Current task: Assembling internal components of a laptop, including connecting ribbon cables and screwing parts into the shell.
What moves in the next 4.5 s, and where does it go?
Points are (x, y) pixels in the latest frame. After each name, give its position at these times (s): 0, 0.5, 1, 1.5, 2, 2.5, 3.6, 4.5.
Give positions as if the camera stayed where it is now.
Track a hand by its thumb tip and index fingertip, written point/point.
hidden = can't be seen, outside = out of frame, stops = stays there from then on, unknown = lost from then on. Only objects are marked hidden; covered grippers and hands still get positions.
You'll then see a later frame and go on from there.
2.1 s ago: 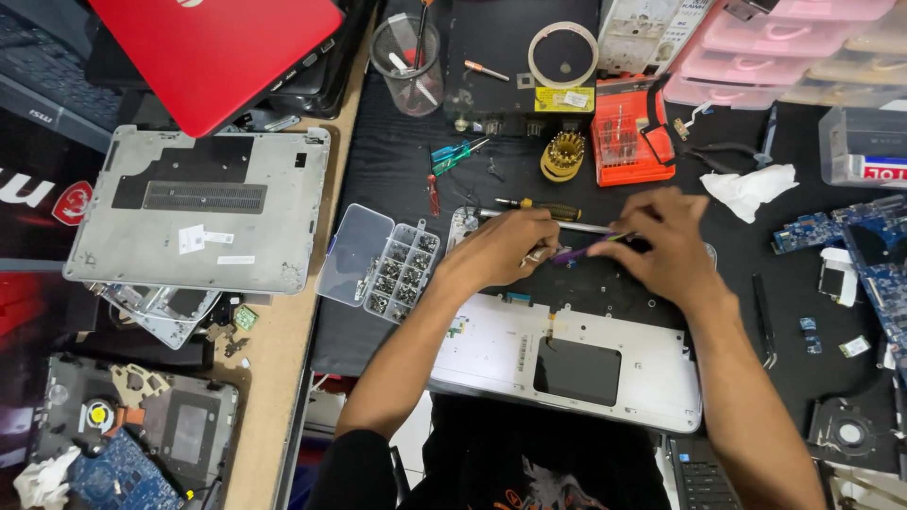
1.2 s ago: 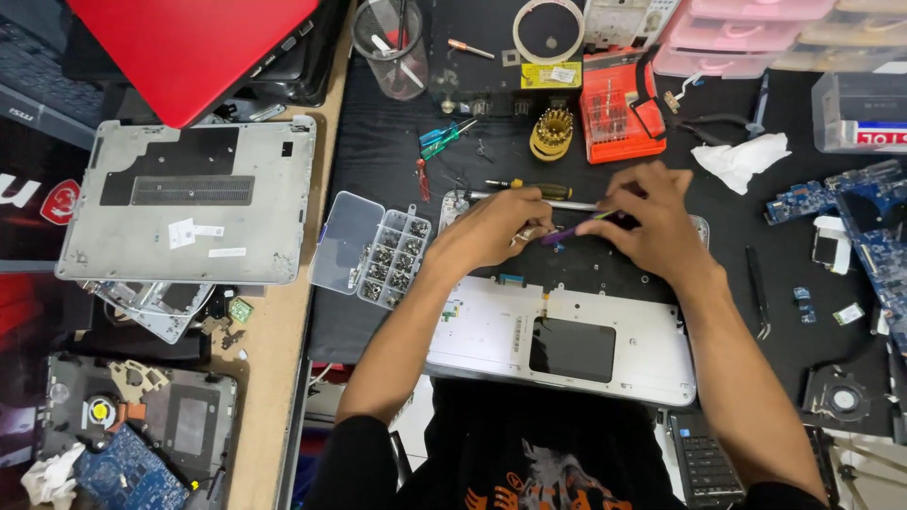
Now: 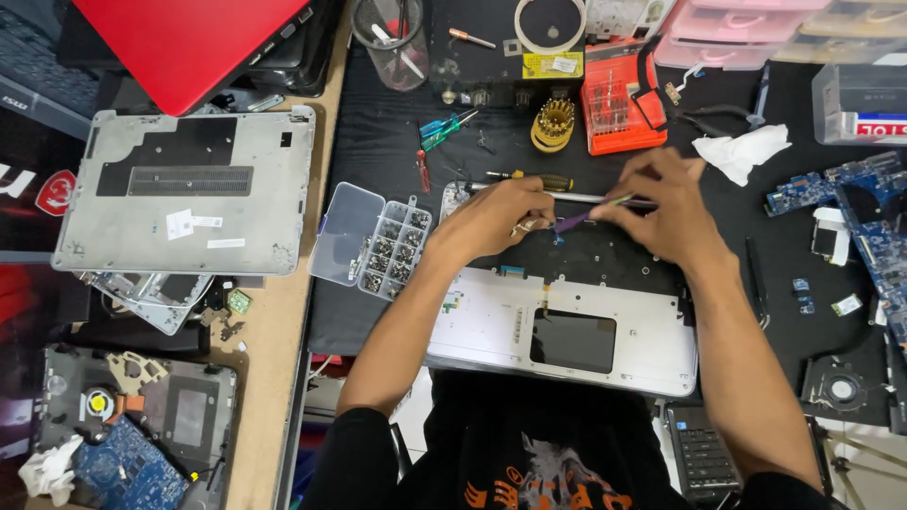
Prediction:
right hand: (588, 214)/(610, 203) (580, 217)/(609, 206) (585, 213)/(612, 206) (587, 205)/(606, 206) (599, 197)/(617, 199) (588, 201)/(608, 204) (586, 200)/(608, 203) (601, 192)/(621, 195)

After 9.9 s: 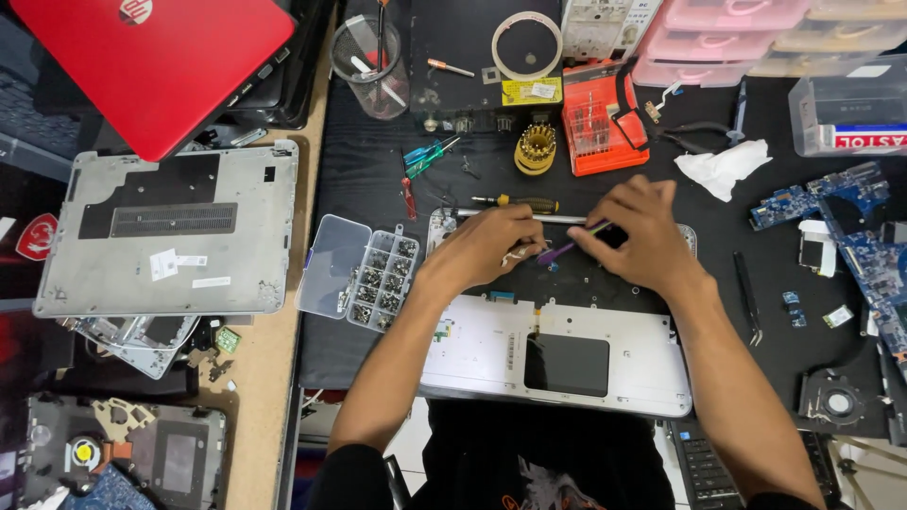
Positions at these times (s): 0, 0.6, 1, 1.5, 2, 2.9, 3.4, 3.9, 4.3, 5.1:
purple and green toothbrush: (581, 239) (589, 233) (590, 233) (591, 243) (584, 236) (586, 248) (588, 246) (586, 245) (587, 233) (595, 254)
small blue circuit board with white ribbon cable: (536, 252) (535, 251) (536, 252) (534, 250) (533, 253) (536, 251) (534, 250) (533, 250) (536, 253) (545, 223)
left hand: (528, 253)/(530, 248) (525, 251)/(533, 243) (531, 251)/(532, 247) (529, 253)/(529, 249) (524, 256)/(530, 251) (526, 253)/(531, 248) (530, 253)/(532, 247) (527, 254)/(532, 249) (526, 255)/(529, 249) (552, 229)/(556, 221)
right hand: (571, 227)/(593, 228) (578, 224)/(602, 224) (580, 223)/(603, 224) (578, 231)/(600, 230) (573, 228)/(596, 226) (574, 236)/(599, 235) (576, 234)/(599, 232) (574, 233)/(598, 231) (577, 225)/(601, 224) (568, 289)/(574, 228)

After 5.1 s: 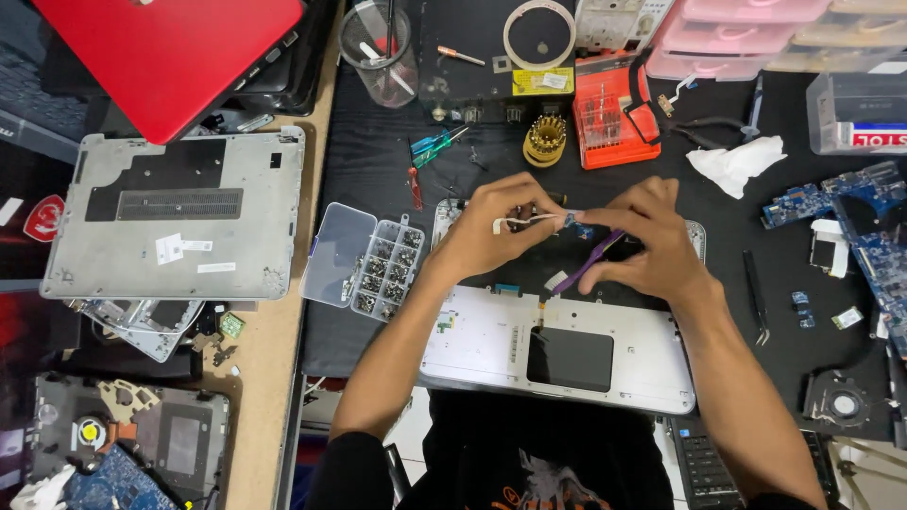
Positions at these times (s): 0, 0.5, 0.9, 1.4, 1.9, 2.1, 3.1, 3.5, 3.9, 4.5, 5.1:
purple and green toothbrush: (602, 249) (604, 251) (591, 257) (593, 237) (591, 233) (583, 242) (598, 234) (606, 229) (598, 237) stops
small blue circuit board with white ribbon cable: (553, 217) (556, 218) (548, 228) (547, 237) (547, 243) stops
left hand: (559, 223)/(564, 215) (563, 230)/(565, 220) (556, 227)/(554, 214) (548, 239)/(548, 205) (543, 247)/(542, 238) (543, 244)/(543, 239) (548, 246)/(548, 244) (546, 245)/(548, 244) (546, 248)/(549, 241) (550, 250)/(541, 246) (549, 251)/(541, 247)
right hand: (573, 284)/(582, 222) (576, 228)/(585, 225) (576, 255)/(582, 242) (579, 239)/(612, 230) (576, 233)/(616, 224) (564, 239)/(604, 231) (585, 243)/(615, 225) (593, 242)/(621, 222) (582, 246)/(613, 228) (572, 247)/(608, 231) (574, 247)/(607, 231)

